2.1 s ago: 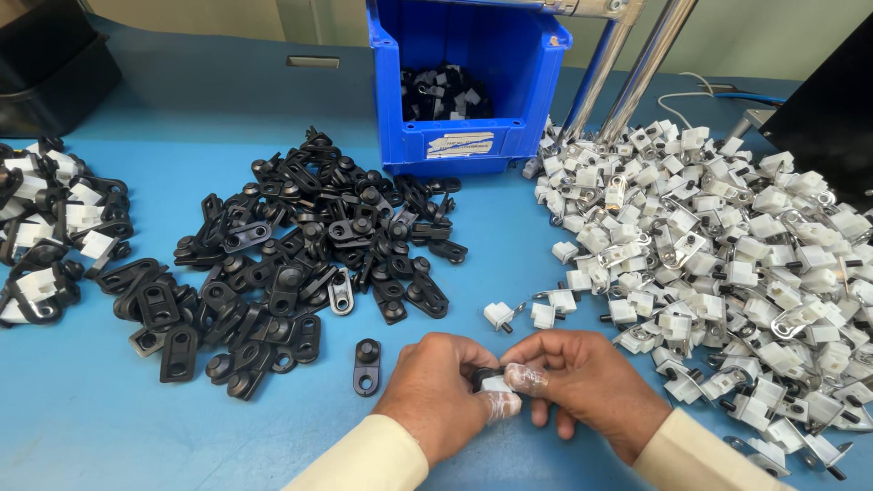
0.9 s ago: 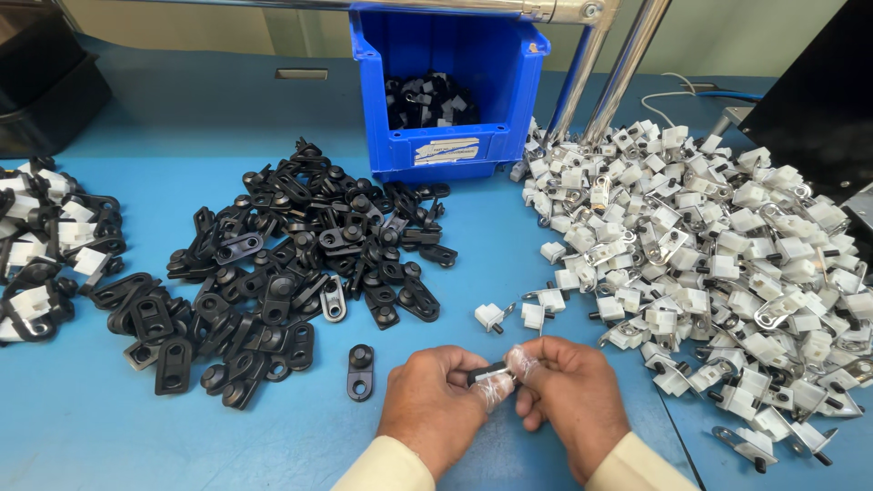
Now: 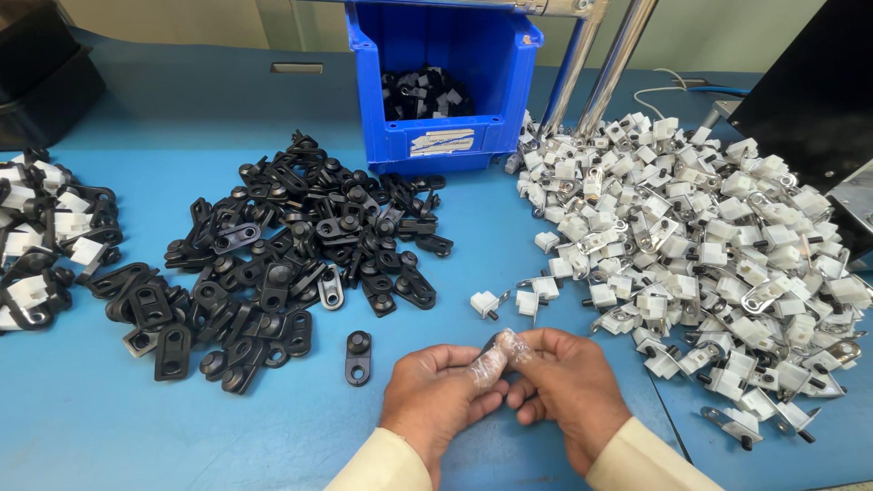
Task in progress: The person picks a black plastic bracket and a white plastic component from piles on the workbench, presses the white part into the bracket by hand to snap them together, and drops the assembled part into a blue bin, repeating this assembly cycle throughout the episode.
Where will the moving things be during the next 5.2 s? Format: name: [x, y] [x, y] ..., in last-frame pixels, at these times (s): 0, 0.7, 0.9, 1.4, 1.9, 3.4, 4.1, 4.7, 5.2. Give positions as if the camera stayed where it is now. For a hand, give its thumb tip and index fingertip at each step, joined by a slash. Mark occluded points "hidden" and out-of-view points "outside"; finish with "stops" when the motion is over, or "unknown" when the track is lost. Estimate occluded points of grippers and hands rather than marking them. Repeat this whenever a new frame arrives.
black plastic bracket: [492, 349] [496, 361] [489, 361] [487, 364] [483, 363] [465, 365] hidden hidden hidden
white plastic component with metal tab: [494, 357] [492, 364] [486, 366] [484, 365] [482, 366] [469, 373] hidden hidden hidden
black plastic bracket: [357, 357] [357, 357] [357, 357] [357, 357] [357, 357] [357, 357] [357, 357] [398, 315] [445, 343]
white plastic component with metal tab: [486, 303] [486, 303] [486, 303] [486, 303] [486, 303] [486, 303] [486, 303] [510, 305] [514, 336]
left hand: [500, 348]/[494, 364] [488, 361]/[490, 375] [484, 361]/[491, 374] [483, 361]/[489, 375] [480, 362]/[486, 377] [463, 397]/[453, 375] [307, 345]/[262, 308] [381, 299]/[368, 281] [489, 316]/[471, 310]
right hand: [507, 341]/[505, 358] [515, 344]/[504, 358] [504, 351]/[500, 372] [505, 360]/[498, 375] [509, 424]/[494, 376] [490, 364]/[487, 335] [452, 231]/[441, 216] [491, 289]/[487, 271] [557, 323]/[551, 294]

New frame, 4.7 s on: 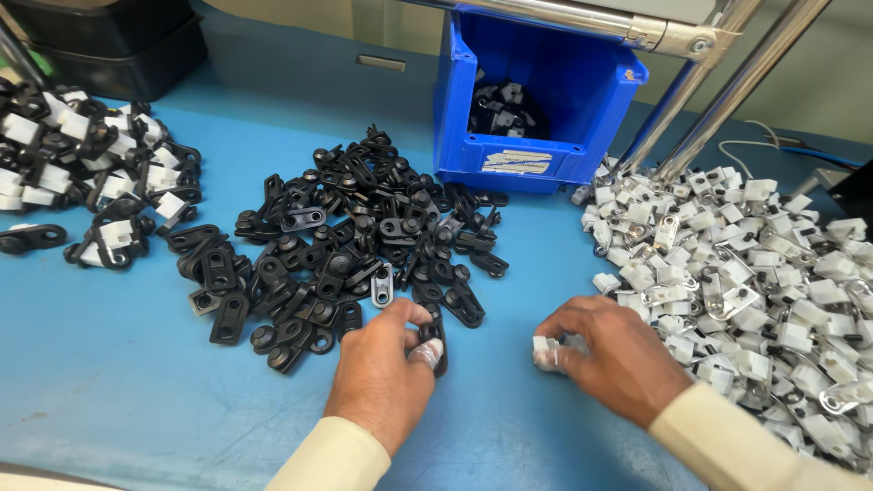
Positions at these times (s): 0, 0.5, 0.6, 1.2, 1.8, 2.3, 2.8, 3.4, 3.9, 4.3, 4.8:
black plastic bracket: [432, 337] [478, 375] [503, 384] [555, 415] [512, 404] [493, 400] [508, 397] [514, 403] [502, 392] [506, 403] [501, 377]
white plastic component with metal tab: [546, 351] [548, 384] [557, 371] [565, 394] [528, 401] [511, 404] [508, 381] [510, 378] [505, 377] [505, 378] [509, 364]
left hand: [435, 346]/[425, 323] [539, 386]/[521, 374] [580, 396]/[557, 389] [681, 471]/[665, 461] [597, 457]/[588, 468] [539, 421]/[541, 440] [593, 441]/[558, 457] [552, 419]/[563, 445] [586, 429]/[563, 454] [554, 415]/[552, 411] [591, 408]/[567, 370]
right hand: [545, 356]/[543, 334] [609, 409]/[607, 376] [627, 402]/[627, 377] [725, 469]/[710, 428] [641, 469]/[643, 439] [593, 451]/[588, 425] [581, 409]/[561, 382] [576, 406]/[556, 382] [580, 397]/[558, 379] [577, 401]/[562, 374] [608, 403]/[583, 359]

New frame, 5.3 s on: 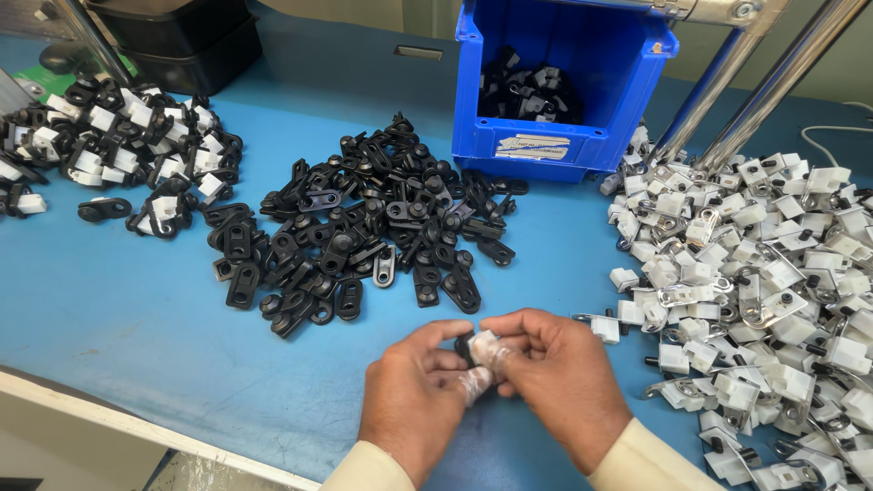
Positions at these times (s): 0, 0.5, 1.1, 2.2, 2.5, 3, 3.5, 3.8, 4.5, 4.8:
black plastic bracket: [469, 353] [473, 371] [461, 368] [453, 377] [455, 385] [484, 372] [488, 372] [491, 373] [490, 401] [489, 409]
white plastic component with metal tab: [484, 346] [471, 368] [464, 372] [456, 376] [454, 380] [480, 374] [487, 375] [488, 376] [497, 408] [498, 416]
left hand: [480, 377]/[467, 329] [478, 388]/[475, 344] [477, 388]/[463, 349] [469, 387]/[450, 366] [473, 386]/[450, 370] [467, 369]/[479, 374] [482, 378]/[485, 382] [484, 378]/[492, 386] [500, 407]/[491, 412] [503, 419]/[490, 415]
right hand: [483, 346]/[476, 331] [486, 359]/[490, 367] [491, 381]/[484, 385] [485, 369]/[478, 384] [484, 379]/[479, 392] [518, 343]/[502, 358] [517, 359]/[498, 372] [504, 380]/[495, 386] [518, 362]/[508, 388] [505, 384]/[503, 388]

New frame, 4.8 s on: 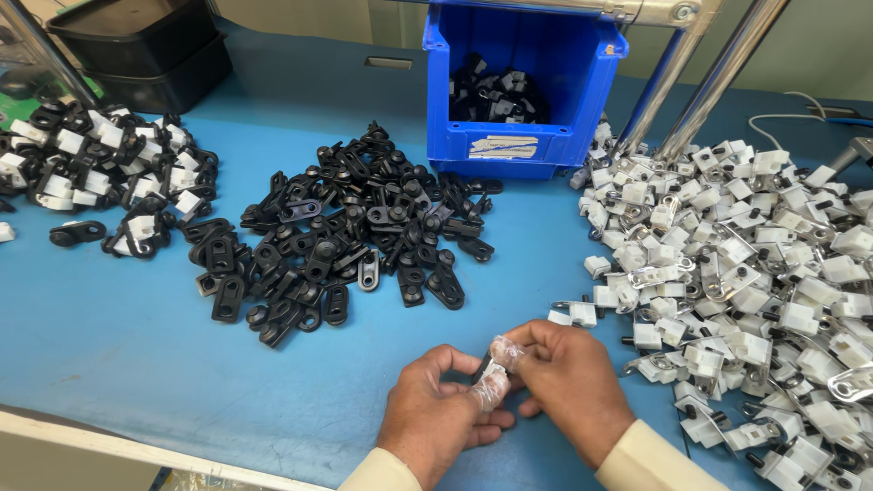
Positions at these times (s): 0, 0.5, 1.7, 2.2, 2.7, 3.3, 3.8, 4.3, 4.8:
black plastic bracket: [487, 370] [493, 370] [484, 349] [477, 353] [482, 358] [480, 366] hidden hidden hidden
white plastic component with metal tab: [495, 375] [496, 376] [481, 354] [475, 357] [479, 362] [481, 365] hidden hidden hidden
black plastic bracket: [446, 285] [446, 285] [446, 285] [446, 285] [446, 285] [446, 285] [446, 285] [443, 293] [447, 338]
white plastic component with metal tab: [559, 318] [559, 318] [559, 318] [559, 318] [559, 318] [559, 318] [559, 318] [531, 337] [531, 339]
left hand: [500, 375]/[489, 375] [502, 365]/[491, 376] [481, 351]/[479, 362] [477, 348]/[475, 365] [488, 383]/[468, 353] [469, 365]/[476, 358] [394, 322]/[391, 312] [417, 294]/[439, 270] [444, 340]/[422, 298]
right hand: [500, 346]/[498, 352] [506, 336]/[502, 346] [498, 349]/[500, 363] [512, 419]/[486, 381] [499, 348]/[493, 345] [503, 355]/[485, 340] [538, 240]/[531, 230] [539, 339]/[526, 322] [502, 344]/[519, 311]

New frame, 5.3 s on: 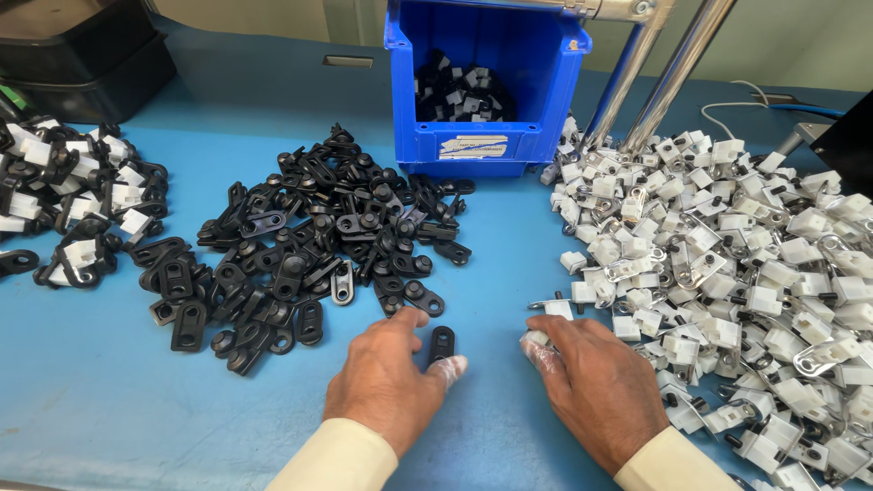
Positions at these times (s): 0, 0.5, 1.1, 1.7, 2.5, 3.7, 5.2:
black plastic bracket: [441, 348] [466, 359] [516, 387] [515, 384] [509, 360] [520, 375] [518, 384]
white plastic component with metal tab: [537, 340] [534, 355] [525, 358] [523, 366] [522, 349] [528, 349] [527, 357]
left hand: [452, 371]/[417, 328] [463, 373]/[483, 344] [507, 372]/[507, 335] [503, 381]/[491, 384] [550, 384]/[510, 400] [548, 371]/[517, 391] [547, 381]/[514, 377]
right hand: [529, 350]/[533, 319] [535, 371]/[540, 335] [537, 377]/[535, 339] [545, 392]/[538, 357] [539, 358]/[524, 336] [549, 352]/[534, 339] [558, 365]/[532, 336]

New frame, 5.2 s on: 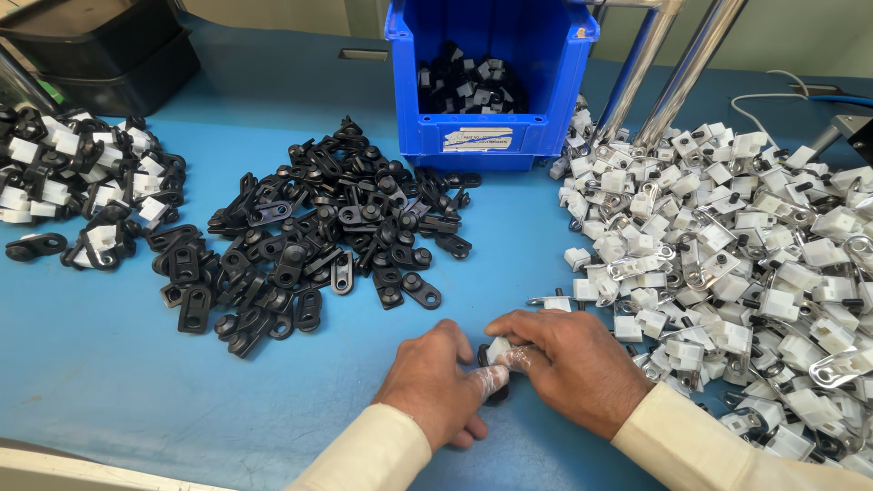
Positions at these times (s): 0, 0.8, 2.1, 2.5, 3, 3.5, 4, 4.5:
white plastic component with metal tab: [499, 351] [500, 358] [504, 357] [505, 362] [503, 372] [502, 377] [509, 370] [506, 381]
left hand: [498, 373]/[468, 368] [490, 375]/[497, 350] [484, 361]/[490, 376] [496, 377]/[482, 364] [493, 377]/[494, 355] [491, 390]/[493, 365] [498, 397]/[495, 347] [492, 400]/[496, 348]
right hand: [514, 358]/[491, 328] [514, 365]/[499, 341] [512, 364]/[501, 338] [517, 374]/[502, 342] [518, 385]/[504, 351] [519, 397]/[503, 361] [513, 377]/[509, 369] [514, 368]/[509, 380]

